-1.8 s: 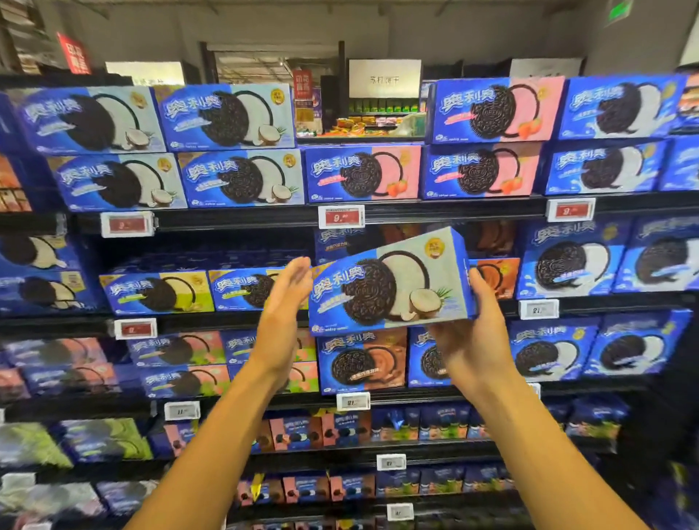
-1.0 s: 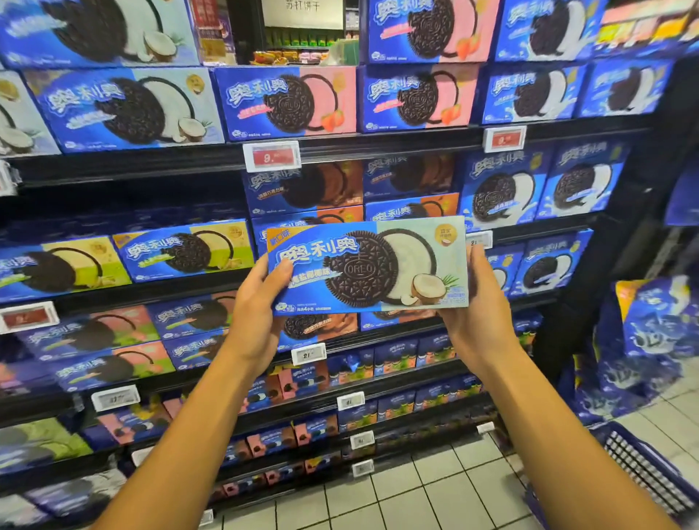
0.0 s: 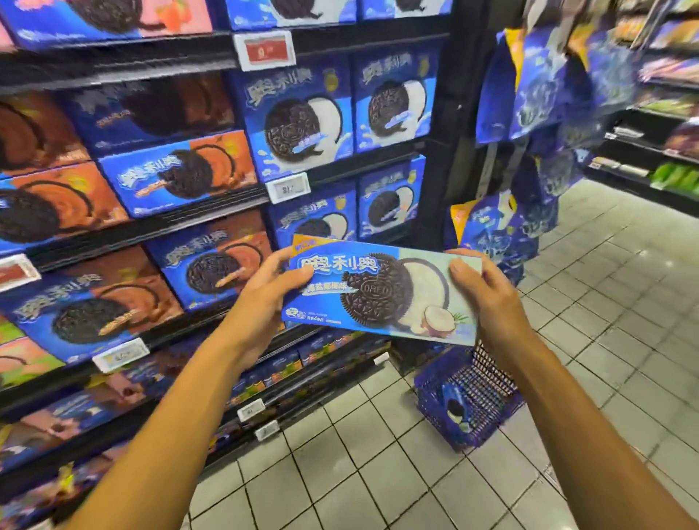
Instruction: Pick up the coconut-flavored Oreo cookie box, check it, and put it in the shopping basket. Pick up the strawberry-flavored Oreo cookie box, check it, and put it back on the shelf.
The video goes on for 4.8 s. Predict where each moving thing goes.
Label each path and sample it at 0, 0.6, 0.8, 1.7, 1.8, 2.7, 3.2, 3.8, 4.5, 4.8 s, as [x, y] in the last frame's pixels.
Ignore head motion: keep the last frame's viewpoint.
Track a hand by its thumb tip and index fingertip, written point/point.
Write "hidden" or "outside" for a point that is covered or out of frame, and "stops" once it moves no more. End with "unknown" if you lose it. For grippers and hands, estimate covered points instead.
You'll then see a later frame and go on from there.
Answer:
coconut Oreo box: [381, 290] [487, 329] [489, 324] [469, 391] [464, 400] [463, 397] [463, 397] [463, 397] hidden hidden
left hand: [313, 273]/[317, 255] [438, 314]/[437, 308] [447, 308]/[444, 300] [458, 363]/[459, 362] [459, 371]/[456, 372] [448, 385]/[452, 387] [453, 330]/[459, 332] [365, 208]/[377, 204] outside outside
right hand: [454, 266]/[445, 258] [545, 318]/[534, 319] [544, 317]/[537, 317] [490, 409]/[485, 410] [480, 420]/[474, 423] [482, 403]/[481, 401] [503, 329]/[502, 327] [429, 194]/[429, 200] outside outside

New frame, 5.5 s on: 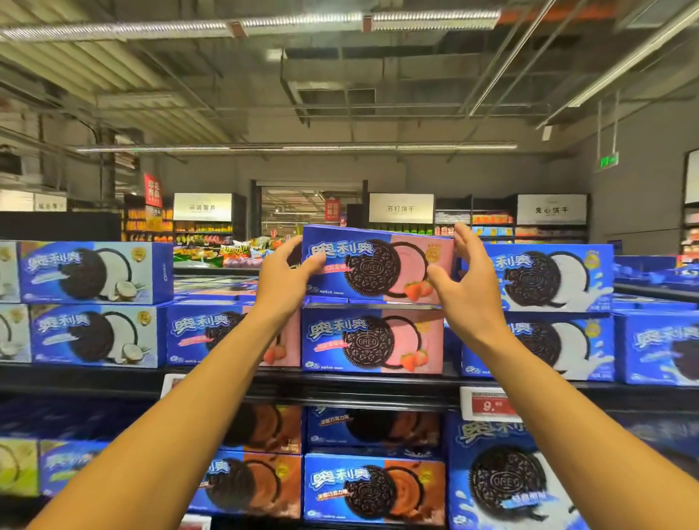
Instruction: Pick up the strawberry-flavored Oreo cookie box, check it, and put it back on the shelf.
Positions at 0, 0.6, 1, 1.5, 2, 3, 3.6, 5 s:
pink strawberry Oreo box: [378, 266] [405, 282] [445, 294] [476, 333] [413, 354] [319, 494] outside outside
left hand: [320, 249]/[318, 238] [323, 262]/[313, 258] [334, 277]/[342, 276] [324, 329]/[337, 307] [254, 359]/[271, 337] outside/[276, 512] outside outside
right hand: [433, 268]/[454, 223] [480, 273]/[485, 247] [532, 295]/[535, 258] [583, 330]/[570, 293] [519, 349]/[511, 310] [363, 491]/[337, 478] outside/[373, 501] outside

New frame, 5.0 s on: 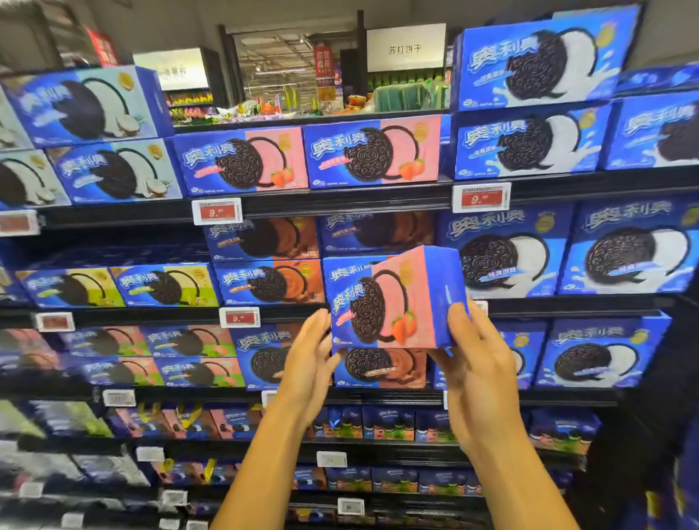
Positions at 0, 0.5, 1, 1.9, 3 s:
pink strawberry Oreo box: [395, 298] [394, 312] [406, 288] [400, 274] [382, 301]
left hand: [329, 316]/[342, 311] [361, 328]/[366, 319] [313, 304]/[314, 281] [293, 275]/[292, 263] [310, 296]/[288, 263]
right hand: [443, 311]/[430, 290] [403, 338]/[423, 294] [503, 279]/[486, 258] [496, 268]/[458, 256] [458, 319]/[457, 270]

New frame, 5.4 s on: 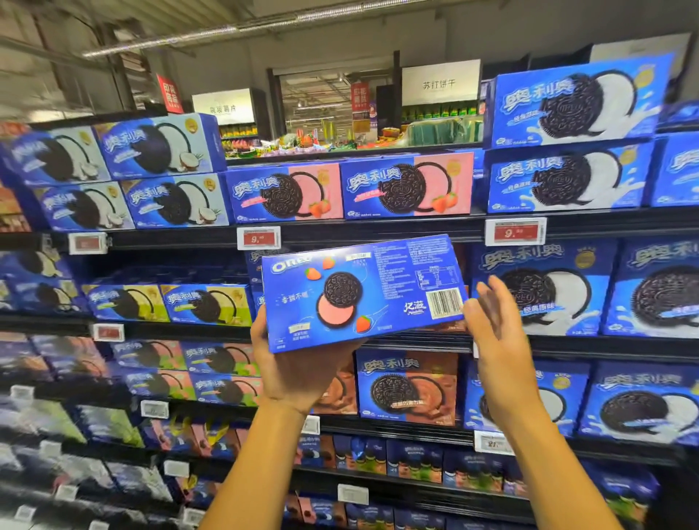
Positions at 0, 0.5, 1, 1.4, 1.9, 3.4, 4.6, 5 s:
pink strawberry Oreo box: hidden hidden [365, 284] [385, 286] [417, 297] [494, 340] [537, 301] [470, 223]

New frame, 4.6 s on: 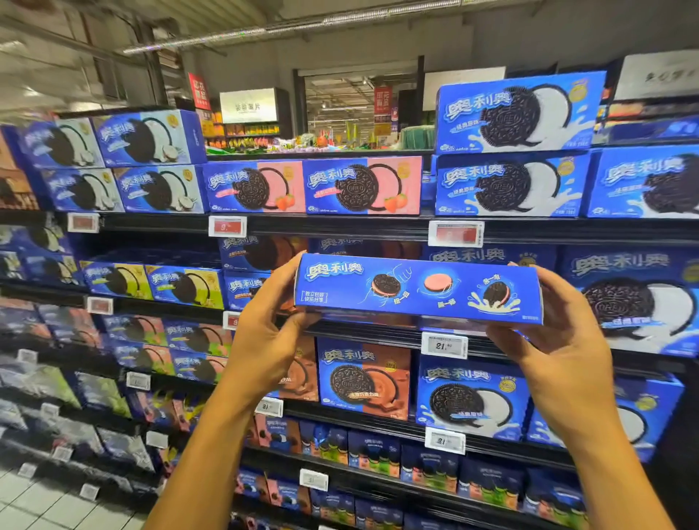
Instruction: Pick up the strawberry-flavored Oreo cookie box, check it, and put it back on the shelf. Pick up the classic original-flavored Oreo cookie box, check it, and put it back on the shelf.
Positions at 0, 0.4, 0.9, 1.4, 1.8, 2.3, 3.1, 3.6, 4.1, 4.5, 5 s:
pink strawberry Oreo box: [418, 291] [377, 219] [347, 107] [357, 122] [358, 127] stops
blue original Oreo box: [518, 114] [518, 114] [518, 114] [518, 114] [518, 114] [518, 114] [518, 114] [516, 116] [518, 97] [456, 105] [310, 227]
left hand: [313, 310]/[308, 253] [281, 232]/[274, 183] [283, 118]/[289, 92] [305, 125]/[308, 107] [308, 128]/[309, 115] [311, 125]/[306, 111] [448, 105]/[442, 70] [478, 129]/[463, 111] [446, 116]/[449, 71] [365, 122]/[364, 77] [220, 255]/[215, 227]
right hand: [492, 328]/[530, 270] [448, 250]/[464, 209] [400, 107]/[409, 87] [404, 115]/[409, 112] [402, 120]/[413, 110] [406, 111]/[418, 103] [613, 63]/[624, 17] [577, 125]/[573, 108] [580, 110]/[583, 83] [520, 116]/[553, 75] [382, 226]/[385, 202]

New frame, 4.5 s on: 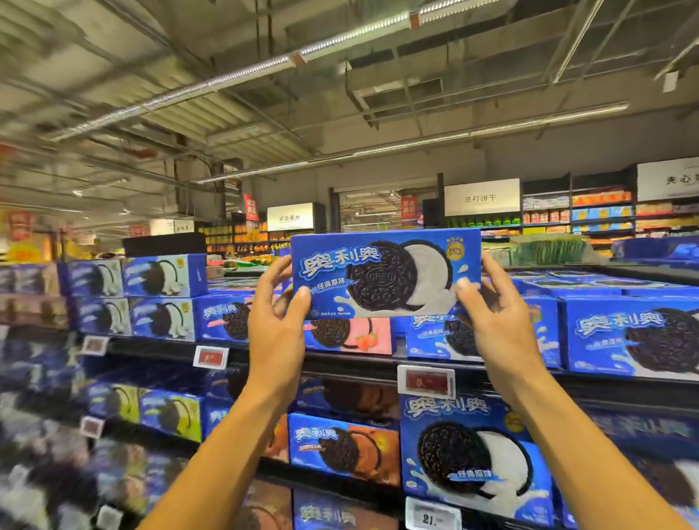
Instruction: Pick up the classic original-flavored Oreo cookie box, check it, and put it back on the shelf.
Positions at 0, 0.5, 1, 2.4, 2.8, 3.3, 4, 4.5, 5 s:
blue original Oreo box: [387, 273] [248, 388] [168, 465] outside outside outside outside outside outside
left hand: [303, 289]/[296, 257] [152, 419]/[157, 386] [63, 483]/[94, 446] outside/[51, 529] outside outside outside outside outside/[68, 522]
right hand: [454, 280]/[472, 250] [311, 395]/[324, 362] [243, 484]/[256, 445] outside outside outside outside outside/[138, 528] outside

